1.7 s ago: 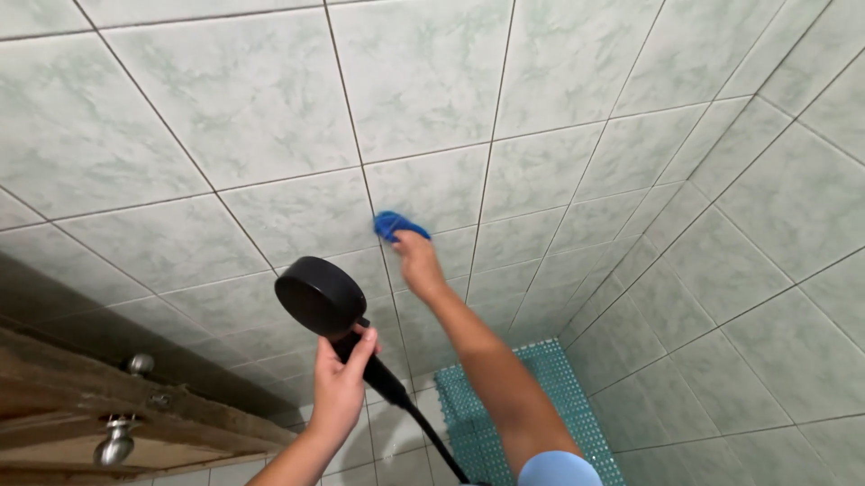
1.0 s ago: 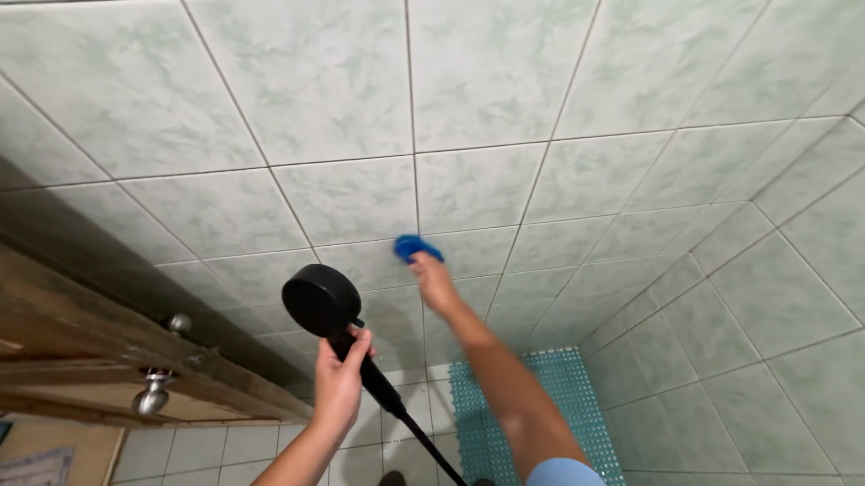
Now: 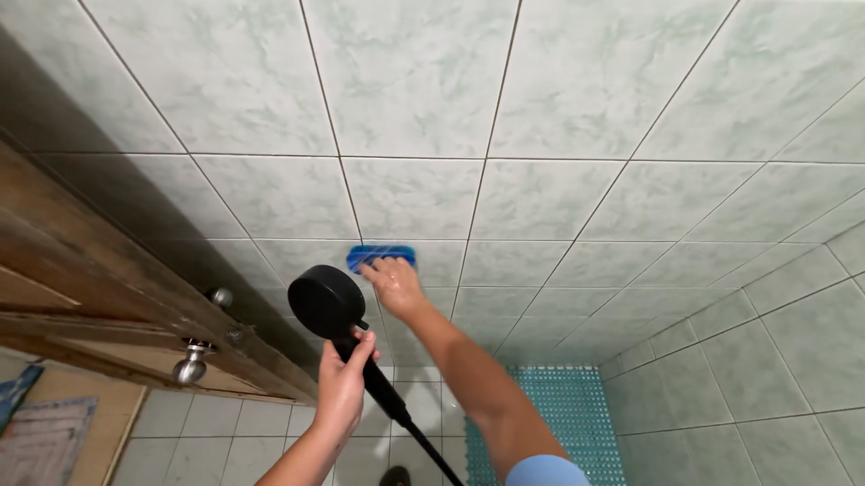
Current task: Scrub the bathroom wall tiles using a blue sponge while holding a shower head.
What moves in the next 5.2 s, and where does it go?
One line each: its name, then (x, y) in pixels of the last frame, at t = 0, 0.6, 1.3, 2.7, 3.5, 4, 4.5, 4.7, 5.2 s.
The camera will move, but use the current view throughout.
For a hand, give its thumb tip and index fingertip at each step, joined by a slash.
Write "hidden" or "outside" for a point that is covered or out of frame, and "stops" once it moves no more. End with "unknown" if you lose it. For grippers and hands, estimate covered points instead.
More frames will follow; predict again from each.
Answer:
blue scrubbing sponge with handle: (381, 257) (389, 281) (399, 291) (347, 142) (322, 189) (351, 13) outside (316, 1) outside
black handheld shower head: (341, 332) (319, 336) (335, 342) (251, 279) (232, 274) (181, 243) (181, 234) (196, 238) (192, 239)
left hand: (368, 336)/(361, 335) (347, 339)/(339, 336) (358, 352)/(352, 350) (291, 279)/(282, 277) (272, 271)/(263, 275) (236, 241)/(230, 248) (234, 229)/(227, 237) (250, 233)/(242, 239) (245, 237)/(237, 239)
right hand: (373, 277)/(361, 270) (382, 298)/(372, 294) (389, 309)/(380, 304) (337, 172)/(317, 160) (317, 217)/(297, 211) (325, 39)/(318, 13) (330, 10)/outside (289, 13)/outside outside

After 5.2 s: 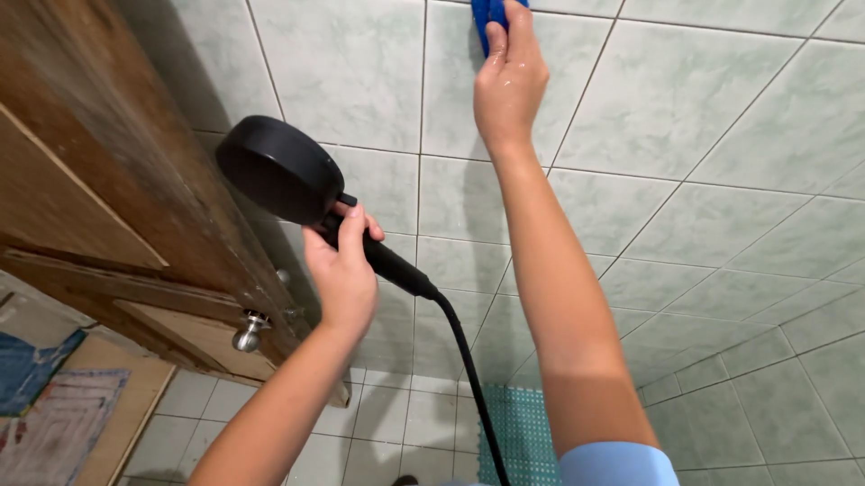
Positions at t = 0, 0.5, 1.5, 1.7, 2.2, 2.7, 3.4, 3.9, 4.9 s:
blue scrubbing sponge with handle: (499, 16) (399, 183) (401, 247) (420, 217) (373, 252) (366, 238) (345, 223) (409, 198) (468, 284)
black handheld shower head: (316, 207) (332, 225) (310, 271) (301, 278) (306, 278) (305, 274) (302, 270) (330, 273) (404, 299)
left hand: (356, 210)/(348, 212) (365, 227)/(360, 230) (337, 271)/(332, 272) (328, 275)/(323, 277) (334, 276)/(330, 279) (332, 270)/(328, 271) (331, 267)/(324, 268) (355, 272)/(349, 272) (425, 304)/(420, 303)
right hand: (499, 24)/outside (395, 207)/(374, 189) (395, 267)/(382, 259) (407, 235)/(401, 224) (362, 270)/(352, 264) (353, 256)/(341, 249) (328, 245)/(319, 235) (394, 214)/(386, 207) (457, 299)/(452, 293)

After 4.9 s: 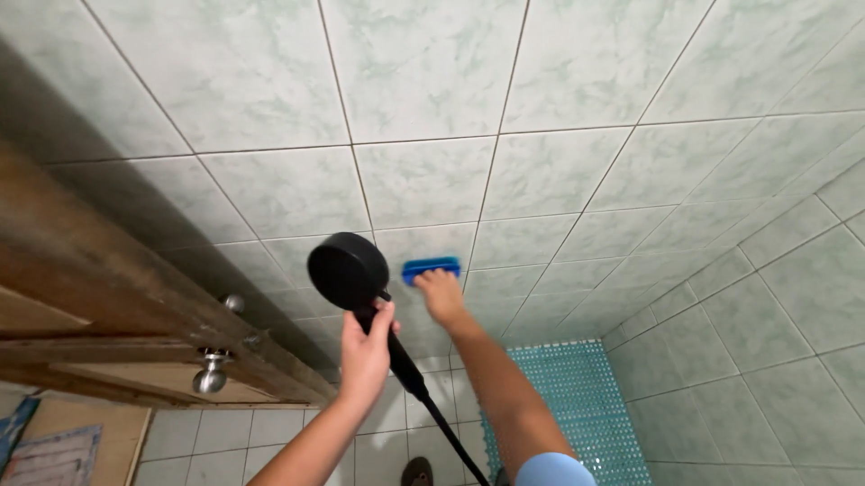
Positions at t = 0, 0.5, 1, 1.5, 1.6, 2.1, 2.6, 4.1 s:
blue scrubbing sponge with handle: (431, 269) (522, 271) (499, 217) (503, 230) (495, 232) (599, 161) (474, 129) (345, 102)
black handheld shower head: (364, 306) (382, 307) (384, 293) (410, 290) (420, 296) (353, 294) (313, 292) (188, 346)
left hand: (387, 307)/(381, 307) (407, 310)/(399, 310) (408, 296)/(401, 298) (435, 297)/(426, 294) (445, 302)/(437, 301) (383, 293)/(376, 295) (347, 287)/(339, 288) (220, 330)/(215, 332)
right hand: (423, 287)/(417, 281) (513, 286)/(507, 283) (509, 233)/(504, 224) (507, 235)/(504, 232) (499, 238)/(497, 234) (594, 166)/(602, 156) (483, 150)/(479, 137) (341, 118)/(334, 96)

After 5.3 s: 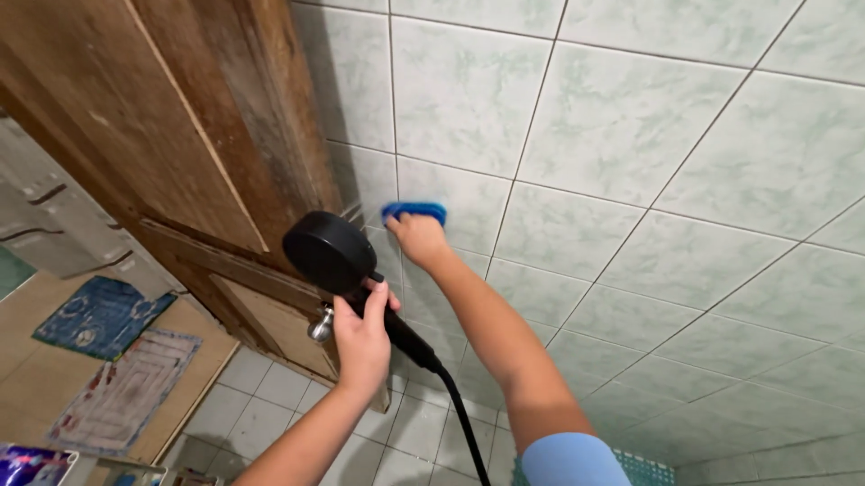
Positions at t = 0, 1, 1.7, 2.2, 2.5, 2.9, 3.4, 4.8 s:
blue scrubbing sponge with handle: (414, 213) (477, 140) (541, 37) (608, 52) (507, 172) (552, 256) (529, 304) (622, 318)
black handheld shower head: (355, 288) (348, 278) (391, 220) (394, 224) (407, 245) (434, 269) (500, 283) (648, 311)
left hand: (382, 287)/(375, 285) (372, 274)/(369, 276) (428, 227)/(422, 223) (429, 231)/(425, 228) (436, 249)/(429, 244) (460, 273)/(453, 267) (517, 288)/(511, 280) (405, 263)/(402, 245)
right hand: (399, 224)/(387, 216) (466, 159)/(455, 146) (529, 53)/(540, 30) (594, 66)/(610, 45) (496, 190)/(489, 174) (542, 263)/(555, 252) (518, 331)/(515, 307) (614, 338)/(628, 340)

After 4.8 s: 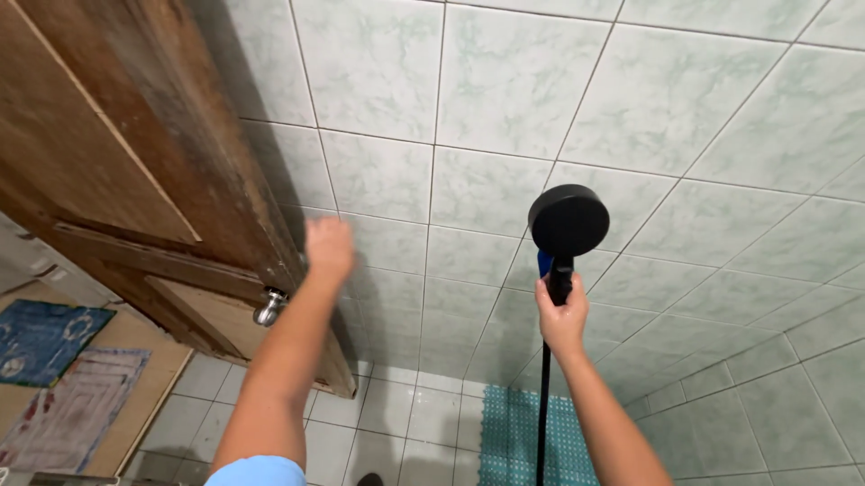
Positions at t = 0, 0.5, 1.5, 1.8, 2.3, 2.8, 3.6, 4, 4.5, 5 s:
blue scrubbing sponge with handle: (543, 263) (540, 267) (541, 268) (548, 287) (534, 303) (508, 269) (532, 201) (506, 165) (614, 89) (537, 130)
black handheld shower head: (564, 254) (558, 257) (557, 254) (559, 274) (544, 287) (476, 278) (404, 250) (420, 233) (444, 229) (473, 225)
wooden door with metal knob: (155, 205) (172, 205) (152, 251) (135, 288) (85, 357) (200, 306) stops
left hand: (345, 245)/(340, 228) (314, 280)/(307, 255) (259, 345)/(265, 329) (241, 376)/(250, 351) (214, 443)/(212, 424) (519, 312)/(492, 291) (433, 267)/(429, 256) (459, 250)/(451, 236) (471, 245)/(462, 232) (496, 243)/(492, 230)
right hand: (539, 282)/(550, 282) (536, 284)/(547, 286) (542, 285)/(552, 283) (552, 302)/(562, 295) (543, 322)/(547, 314) (489, 307)/(496, 282) (529, 219)/(531, 200) (500, 178)/(499, 159) (584, 107)/(610, 87) (530, 145)/(529, 134)

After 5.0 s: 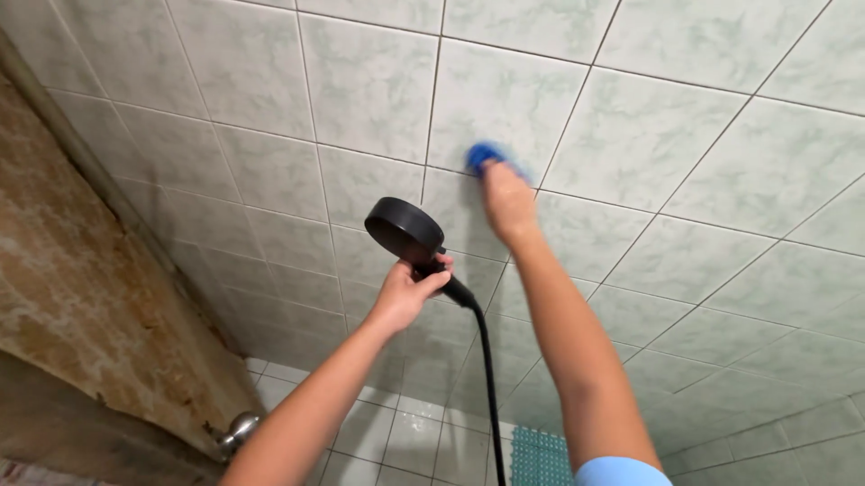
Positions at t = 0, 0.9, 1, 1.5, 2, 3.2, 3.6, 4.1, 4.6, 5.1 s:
blue scrubbing sponge with handle: (495, 163) (567, 80) (544, 81) (574, 106) (511, 140) (546, 21) (477, 145) (412, 75) outside (471, 149)
black handheld shower head: (423, 255) (398, 249) (406, 246) (412, 231) (413, 223) (400, 217) (392, 211) (354, 210) (357, 210) (352, 236)
left hand: (445, 274)/(443, 261) (426, 266)/(421, 253) (431, 264)/(427, 250) (437, 250)/(434, 236) (439, 246)/(437, 231) (426, 239)/(422, 224) (420, 235)/(414, 218) (386, 230)/(380, 212) (386, 232)/(378, 214) (381, 250)/(372, 236)
right hand: (488, 178)/(487, 167) (540, 95)/(571, 76) (523, 105)/(548, 86) (558, 124)/(585, 101) (509, 149)/(504, 140) (539, 51)/(551, 25) (466, 164)/(463, 155) (396, 82)/(393, 74) outside (459, 164)/(456, 154)

